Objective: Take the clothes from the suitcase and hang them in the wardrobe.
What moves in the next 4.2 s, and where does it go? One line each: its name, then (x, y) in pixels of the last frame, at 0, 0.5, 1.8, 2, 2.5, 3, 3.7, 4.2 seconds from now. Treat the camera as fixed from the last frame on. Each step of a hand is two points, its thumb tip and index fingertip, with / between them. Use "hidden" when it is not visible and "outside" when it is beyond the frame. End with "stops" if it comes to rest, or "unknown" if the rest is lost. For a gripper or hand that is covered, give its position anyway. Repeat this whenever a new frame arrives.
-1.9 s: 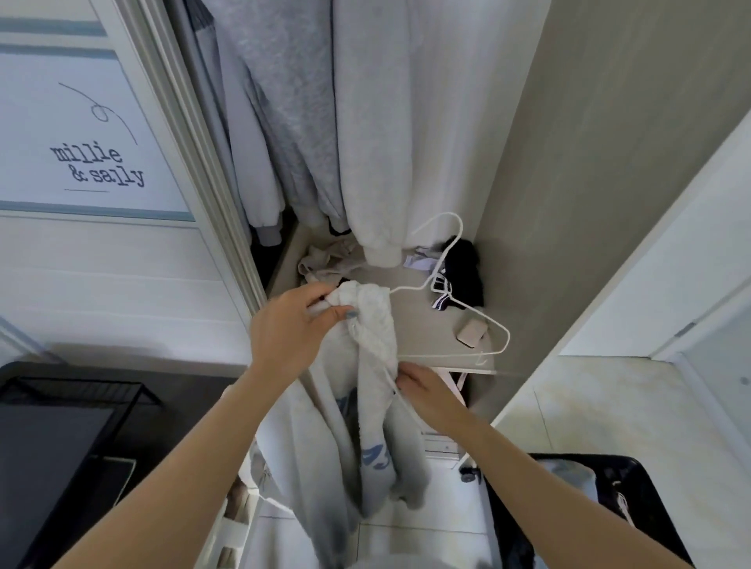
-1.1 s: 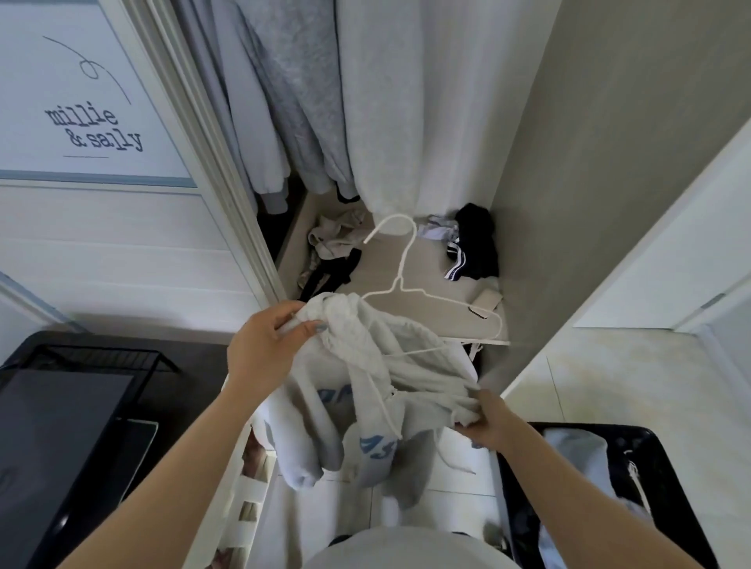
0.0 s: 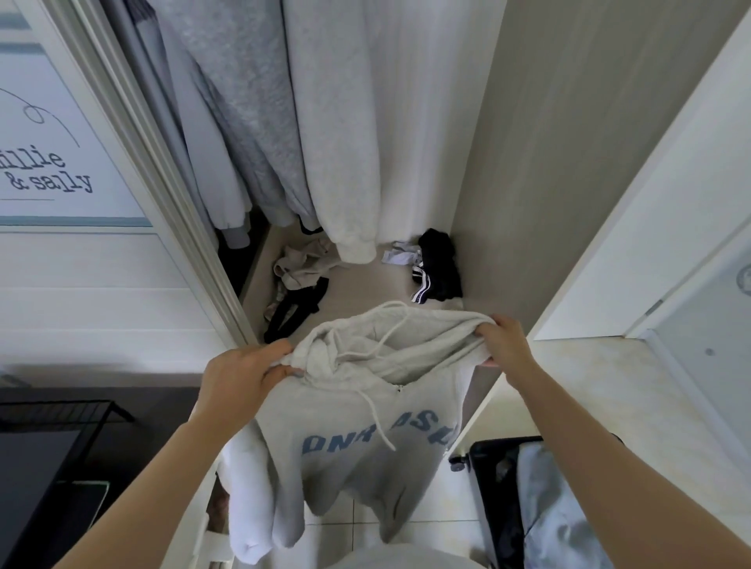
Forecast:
light grey hoodie with blue lettering: (358, 417) (378, 359) (450, 362) (485, 328) (517, 139) outside outside outside
white wire hanger: (373, 350) (370, 247) (496, 199) (533, 140) outside outside outside outside
left hand: (299, 362)/(284, 362) (279, 275)/(283, 280) (470, 187)/(469, 205) (498, 138)/(498, 153) (391, 27)/outside outside outside outside
right hand: (477, 329)/(469, 327) (428, 270)/(424, 247) (529, 275)/(527, 257) (574, 206)/(560, 204) outside outside outside outside

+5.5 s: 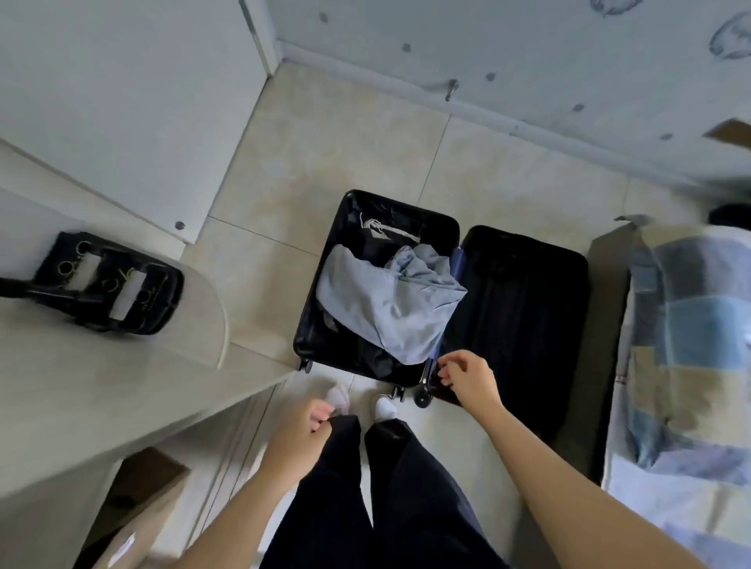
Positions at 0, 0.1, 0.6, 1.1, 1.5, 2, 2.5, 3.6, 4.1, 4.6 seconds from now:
grey trousers: (391, 300) (391, 300) (391, 300) (404, 299) (393, 296) (363, 337) outside outside outside outside
left hand: (324, 423)/(335, 411) (344, 395)/(352, 387) (373, 323)/(380, 314) (383, 306)/(386, 287) (358, 333)/(351, 324) (346, 374)/(326, 376) outside/(308, 549) outside outside outside
right hand: (455, 370)/(438, 368) (455, 358)/(442, 356) (409, 341)/(416, 347) (406, 336)/(406, 333) (404, 334)/(403, 331) (406, 310)/(405, 324) (332, 456)/(341, 447) outside outside outside

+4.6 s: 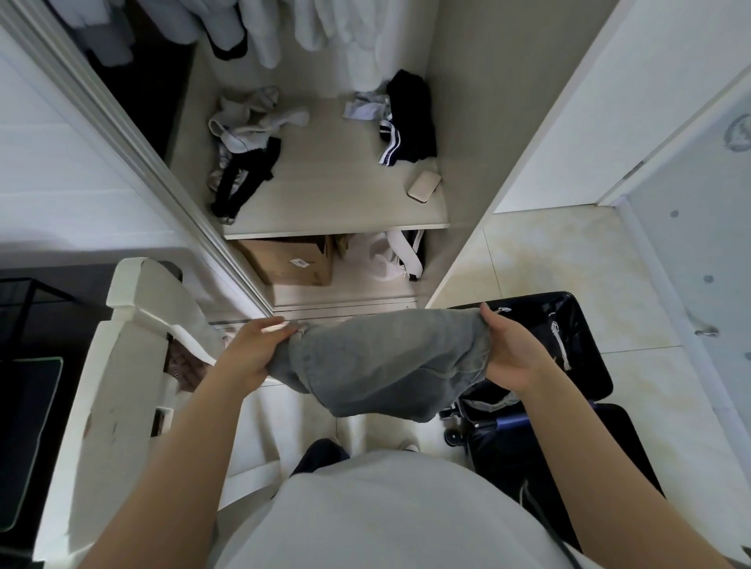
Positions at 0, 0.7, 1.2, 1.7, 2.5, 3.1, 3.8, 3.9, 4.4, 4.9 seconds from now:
grey trousers: (385, 361) (419, 382) (382, 364) (377, 341) (409, 365) (380, 327) outside outside outside outside
left hand: (298, 323)/(292, 323) (323, 332)/(332, 336) (313, 321)/(325, 337) (299, 287)/(310, 295) (336, 365)/(346, 361) (301, 261)/(261, 252) outside unknown
right hand: (480, 306)/(452, 322) (498, 321)/(474, 332) (466, 316)/(445, 332) (461, 284)/(456, 290) (482, 296)/(474, 280) (481, 231)/(489, 221) outside outside unknown

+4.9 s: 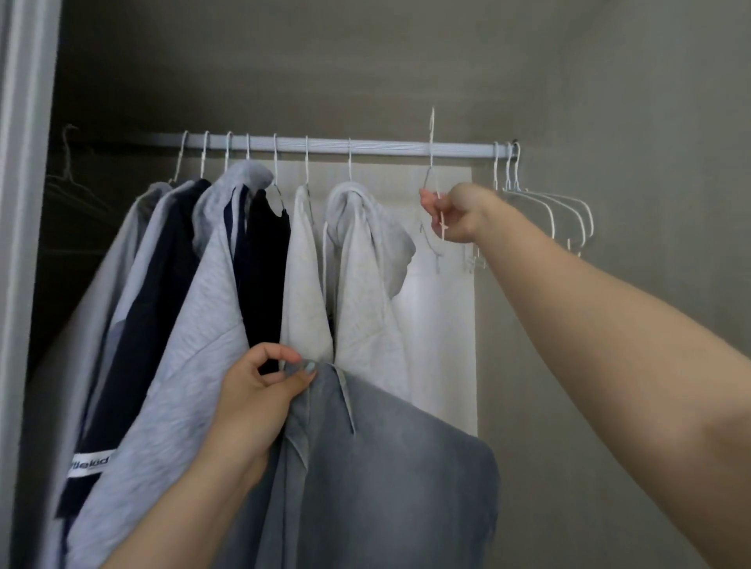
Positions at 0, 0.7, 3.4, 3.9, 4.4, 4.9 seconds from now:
grey trousers: (381, 475) outside hidden hidden hidden hidden
white wire hanger: (434, 205) (476, 245) hidden hidden hidden hidden
left hand: (315, 366)/(301, 360) (303, 454)/(280, 452) unknown
right hand: (440, 213)/(429, 196) (466, 322)/(445, 291) unknown

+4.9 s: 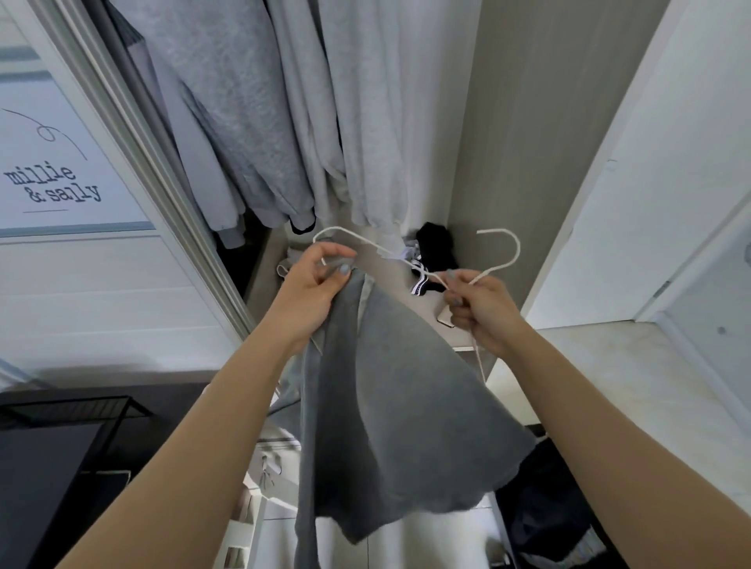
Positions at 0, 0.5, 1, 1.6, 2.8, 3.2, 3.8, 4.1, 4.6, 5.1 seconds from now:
grey trousers: (393, 411) (367, 375) (383, 353) (383, 361) (545, 258) (597, 88) outside outside outside outside
white wire hanger: (440, 291) (416, 239) (396, 165) (441, 150) (595, 26) outside outside outside outside outside
left hand: (349, 265)/(356, 256) (315, 294)/(294, 286) (330, 350)/(346, 326) (330, 254)/(349, 262) (506, 14)/(543, 8) outside outside outside outside outside
right hand: (440, 277)/(428, 284) (418, 205)/(407, 219) (386, 105)/(380, 130) (450, 92)/(448, 124) (651, 59)/(610, 48) outside outside outside outside outside

